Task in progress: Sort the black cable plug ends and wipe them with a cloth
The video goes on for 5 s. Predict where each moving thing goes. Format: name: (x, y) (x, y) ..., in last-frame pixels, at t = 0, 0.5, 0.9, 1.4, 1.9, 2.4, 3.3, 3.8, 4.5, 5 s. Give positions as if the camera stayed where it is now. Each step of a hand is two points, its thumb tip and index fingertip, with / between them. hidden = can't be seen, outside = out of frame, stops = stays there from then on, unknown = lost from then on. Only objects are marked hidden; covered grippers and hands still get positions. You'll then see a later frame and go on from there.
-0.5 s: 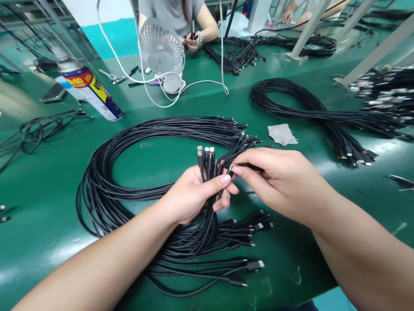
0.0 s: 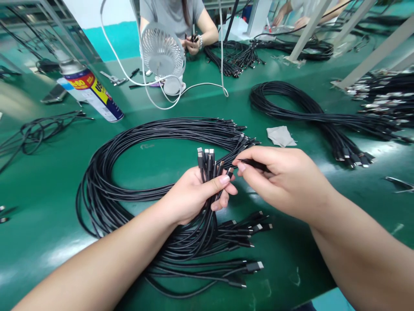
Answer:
small flat black scraper tool: (255, 164) (269, 154) (260, 165) (262, 158) (250, 163) (233, 172) (229, 171) (242, 171) (261, 171) (262, 175)
left hand: (234, 176)/(234, 188) (239, 177)/(235, 182) (232, 169)/(230, 178) (237, 177)/(239, 188) (235, 176)/(238, 184) (234, 175)/(239, 184) (236, 175)/(231, 184) (235, 174)/(232, 180) (230, 169)/(236, 174) (228, 168)/(234, 171)
right hand: (242, 164)/(235, 170) (241, 157)/(240, 154) (235, 164)/(242, 177) (234, 155)/(240, 166) (231, 163)/(236, 174) (242, 177)/(232, 177) (242, 174)/(230, 166) (244, 172)/(229, 163) (241, 166)/(233, 171) (239, 174)/(243, 181)

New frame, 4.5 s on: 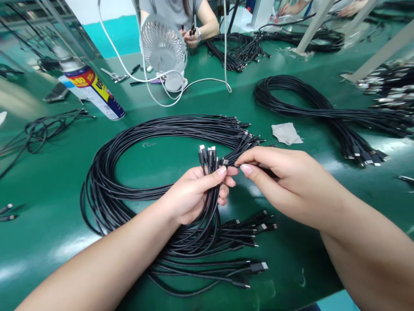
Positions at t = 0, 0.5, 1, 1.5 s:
small flat black scraper tool: (267, 171) (267, 174) (258, 177) (253, 177)
right hand: (245, 166)/(236, 171) (243, 174)/(247, 181) (241, 180)/(234, 180) (232, 186)/(230, 188)

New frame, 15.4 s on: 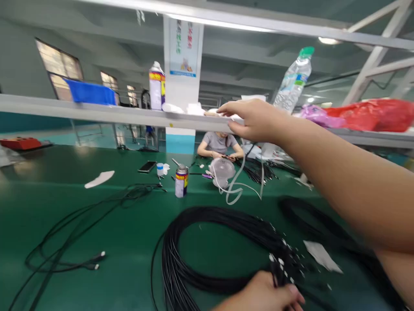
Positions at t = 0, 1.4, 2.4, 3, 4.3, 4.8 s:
bunch of black USB cables: (279, 275) (289, 296) outside outside (263, 267) (286, 307)
small flat black scraper tool: hidden (321, 278) (323, 281) (318, 285) (299, 267) (295, 279)
left hand: (315, 292)/(314, 289) (301, 276)/(306, 289) (312, 298)/(295, 293) (319, 295)/(300, 300) (284, 279)/(279, 293) (291, 273)/(292, 284)
right hand: (232, 124)/(218, 117) (311, 276)/(309, 274) (300, 281)/(301, 278) (298, 276)/(300, 287) (293, 269)/(280, 270) (301, 283)/(288, 277)

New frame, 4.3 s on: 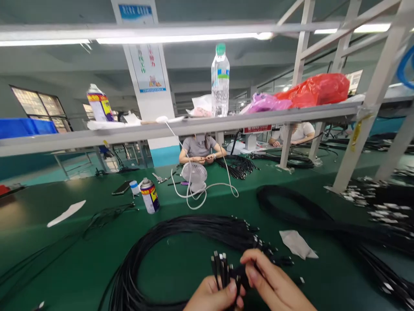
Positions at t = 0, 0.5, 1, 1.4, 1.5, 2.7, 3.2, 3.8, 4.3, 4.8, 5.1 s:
bunch of black USB cables: (222, 276) outside outside outside outside outside outside outside outside outside outside
small flat black scraper tool: (255, 267) (249, 283) (268, 282) (275, 271) (262, 263) (251, 283) hidden hidden (277, 292) (267, 280) (275, 268)
left hand: (238, 287)/(241, 304) (240, 278)/(244, 291) (252, 292)/(256, 308) (250, 287)/(255, 301) (249, 285)/(254, 299) (247, 283)/(250, 294) (248, 283)/(251, 293) (246, 280)/(253, 293) (246, 279)/(253, 293) (254, 287)/(251, 300) (252, 286)/(253, 296)
right hand: (244, 273)/(239, 275) (254, 287)/(242, 283) (248, 275)/(256, 298) (257, 269)/(259, 267) (261, 268)/(258, 264) (262, 291)/(250, 284) (265, 293)/(251, 284) (267, 287)/(252, 280) (254, 280)/(244, 278) (249, 274)/(257, 294) (256, 265)/(262, 277)

